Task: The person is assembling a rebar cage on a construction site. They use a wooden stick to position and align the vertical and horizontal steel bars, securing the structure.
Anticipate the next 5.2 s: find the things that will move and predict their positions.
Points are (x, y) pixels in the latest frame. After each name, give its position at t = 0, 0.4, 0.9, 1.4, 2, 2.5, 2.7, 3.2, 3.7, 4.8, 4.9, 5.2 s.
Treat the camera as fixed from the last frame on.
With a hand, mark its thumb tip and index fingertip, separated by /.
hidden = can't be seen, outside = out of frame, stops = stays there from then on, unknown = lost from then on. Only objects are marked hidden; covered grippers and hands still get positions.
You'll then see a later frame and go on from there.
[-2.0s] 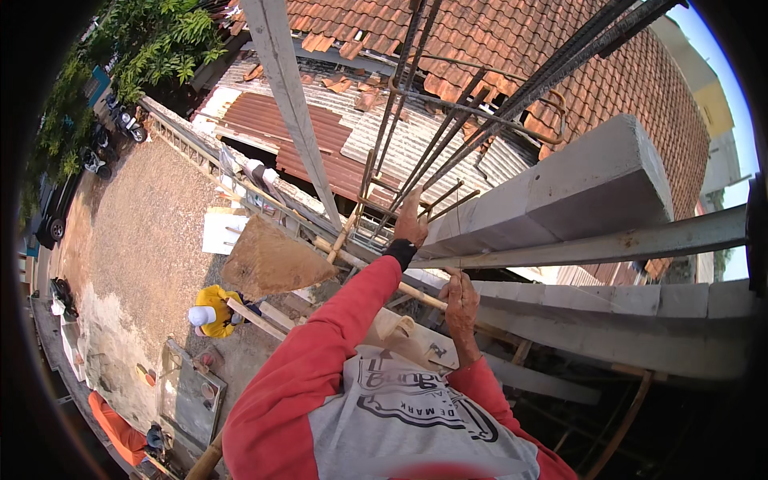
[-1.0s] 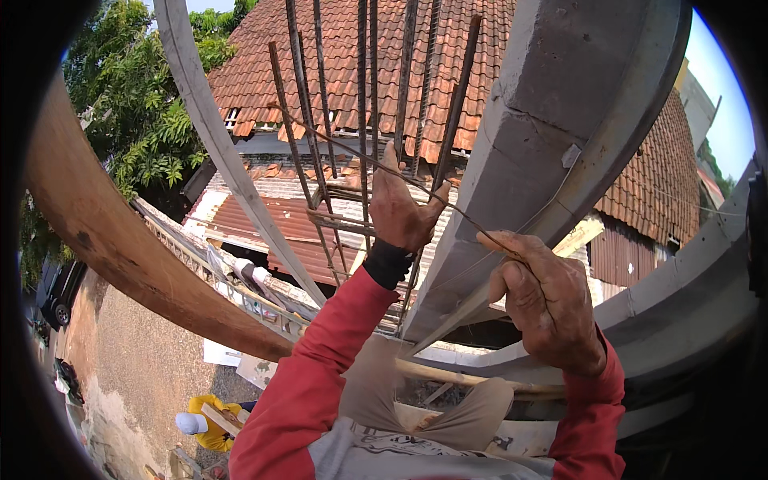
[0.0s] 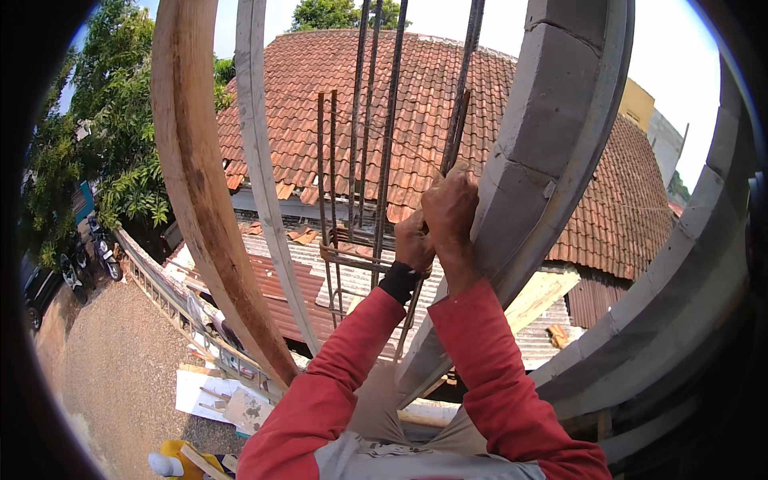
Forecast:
long rebar column cage: (408, 78) (397, 113) (392, 133) (392, 131) (396, 124) (393, 134) stops
left hand: (445, 225)/(439, 212) (367, 259)/(362, 247) (380, 260)/(366, 255) (298, 226)/(309, 227) (313, 212)/(331, 215) (296, 218)/(310, 219) (343, 268)/(347, 261) (386, 256)/(388, 252) (388, 242)/(392, 239) (404, 239)/(394, 221) (400, 241)/(395, 224) (374, 275)/(366, 262)

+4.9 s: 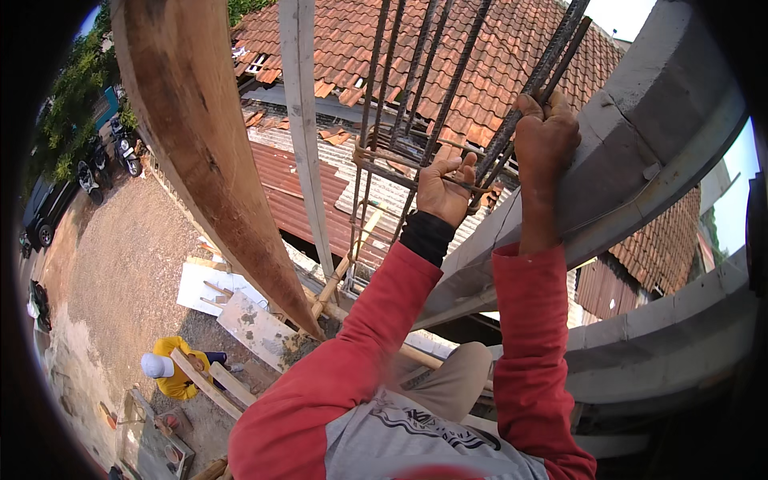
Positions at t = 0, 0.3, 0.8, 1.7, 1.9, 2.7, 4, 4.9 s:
thin tie wire: (521, 86) (521, 82) (523, 79) (521, 80) (525, 81) (525, 87) (458, 203) hidden
long rebar column cage: (476, 42) (476, 35) (481, 38) (483, 29) (486, 24) (473, 29) (475, 28) (498, 5)
left hand: (456, 164)/(451, 142) (416, 196)/(408, 177) (390, 156)/(397, 149) (344, 129)/(351, 133) (359, 124)/(362, 132) (370, 123)/(371, 126) (367, 122)/(368, 128) (379, 124)/(370, 135)
right hand: (524, 99)/(533, 97) (525, 100)/(533, 99) (524, 98)/(532, 101) (525, 99)/(532, 100) (524, 100)/(532, 101) (522, 100)/(539, 103) (457, 210)/(486, 195) (456, 183)/(442, 186)

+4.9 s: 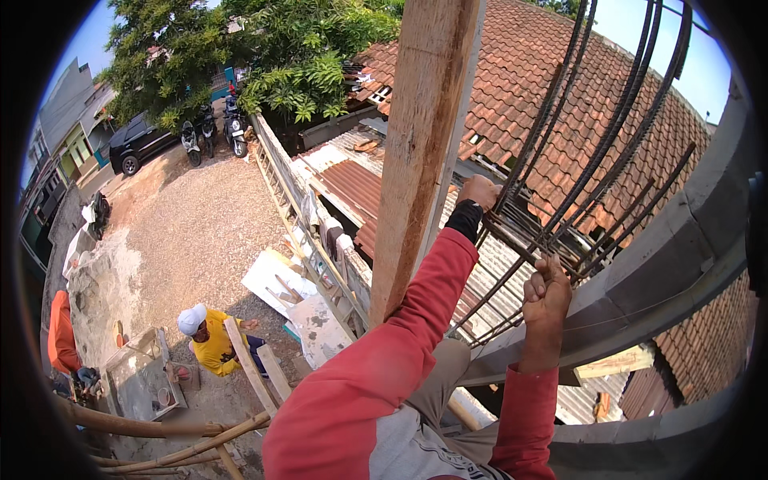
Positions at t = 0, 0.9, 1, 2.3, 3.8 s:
thin tie wire: hidden hidden hidden (521, 225) (548, 262)
stack of rectangular steel stirrups: (528, 240) (533, 240) (534, 241) (534, 244) (553, 248)
long rebar column cage: (612, 96) (607, 90) (608, 91) (582, 126) (590, 116)
left hand: (501, 188)/(490, 195) (502, 191)/(493, 195) (503, 189)/(494, 195) (501, 160)/(496, 164) (542, 146)/(539, 143)
right hand: (557, 254)/(545, 255) (526, 229)/(520, 229) (527, 229)/(521, 230) (522, 228)/(515, 222) (548, 270)/(542, 262)

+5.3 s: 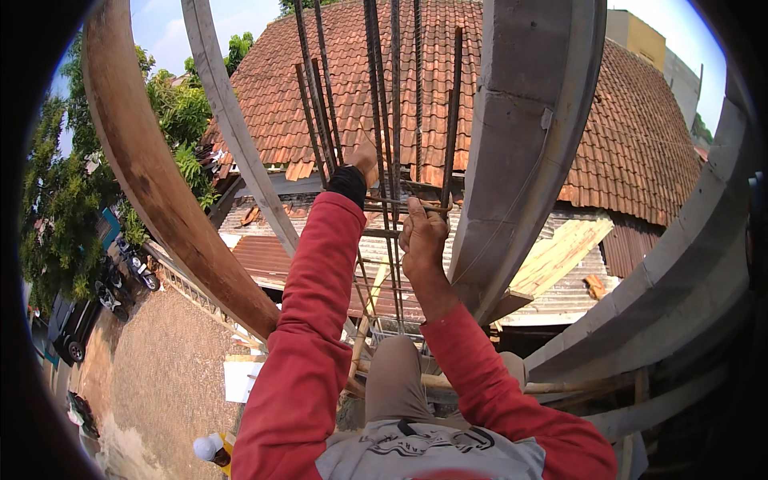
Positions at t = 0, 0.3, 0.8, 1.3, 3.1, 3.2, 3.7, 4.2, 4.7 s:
thin tie wire: hidden hidden hidden hidden (413, 246) (438, 279) hidden hidden hidden
stack of rectangular steel stirrups: (394, 200) (393, 201) (394, 203) (393, 214) stops
long rebar column cage: (370, 48) (369, 43) (370, 49) (367, 49) (369, 82) (372, 86) (322, 143) (288, 143) (271, 96)
left hand: (375, 133)/(390, 140) (382, 138)/(399, 149) (388, 137)/(409, 154) (384, 140)/(412, 163) (393, 148)/(405, 168) (390, 156)/(400, 170) (331, 155)/(337, 158) (312, 158)/(309, 156) (326, 171)/(323, 166)
right hand: (414, 198)/(414, 213) (413, 199)/(412, 212) (412, 202)/(403, 207) (411, 211)/(402, 218) (415, 246)/(399, 251) (463, 301)/(438, 306) (642, 415)/(641, 415) (491, 448)/(494, 451) (517, 468)/(529, 467)

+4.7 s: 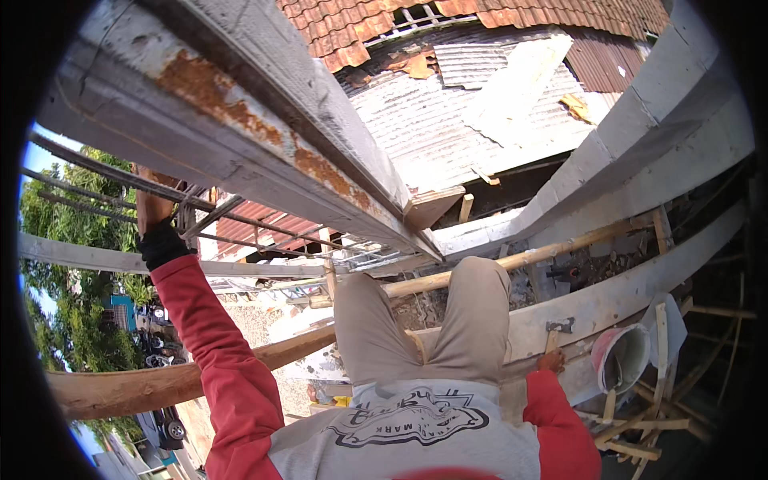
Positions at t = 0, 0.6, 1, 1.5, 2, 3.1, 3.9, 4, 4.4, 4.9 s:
wooden-handled hatchet hammer: (552, 344) (540, 381) hidden hidden (145, 374) (208, 232) (201, 232) (203, 232) (208, 227) (211, 228)
long rebar column cage: (78, 180) hidden hidden hidden hidden (201, 28) (188, 27) (191, 27) (164, 23) (157, 16)
left hand: (166, 176)/(161, 174) (161, 215)/(170, 207) outside/(229, 415) outside (145, 309)/(137, 279) (221, 204)/(228, 207) (206, 202)/(216, 210) (209, 204)/(215, 205) (216, 207)/(224, 207) (174, 206)/(198, 201)
right hand: (544, 357)/(557, 352) (555, 386)/(562, 361) outside/(201, 475) unknown

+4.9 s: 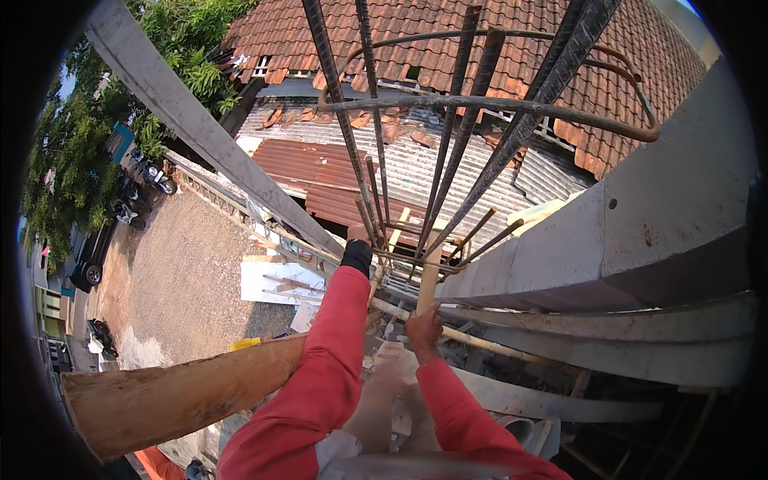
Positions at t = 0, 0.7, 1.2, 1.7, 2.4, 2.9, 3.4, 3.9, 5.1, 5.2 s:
wooden-handled hatchet hammer: (428, 284) (395, 312) (394, 309) (405, 282) (407, 277) (395, 269) (387, 266) (414, 329) (431, 294) (432, 289)
long rebar column cage: (468, 98) (468, 100) (471, 102) (472, 101) (476, 104) (479, 99) (479, 91) (450, 105) (450, 91) (450, 89)
left hand: (363, 212)/(371, 214) (344, 200)/(377, 154) (408, 200)/(388, 160) (402, 187)/(387, 169) (401, 185)/(387, 171) (400, 185)/(385, 171) (392, 182)/(381, 168) (376, 224)/(367, 196) (364, 235)/(366, 229) (365, 233)/(368, 227)
right hand: (413, 315)/(432, 306) (390, 358)/(405, 347) (386, 354)/(397, 347) (399, 330)/(416, 318) (399, 325)/(413, 316) (383, 306)/(400, 295) (372, 297)/(390, 287) (401, 372)/(417, 364) (417, 334)/(420, 329) (416, 329)/(419, 324)

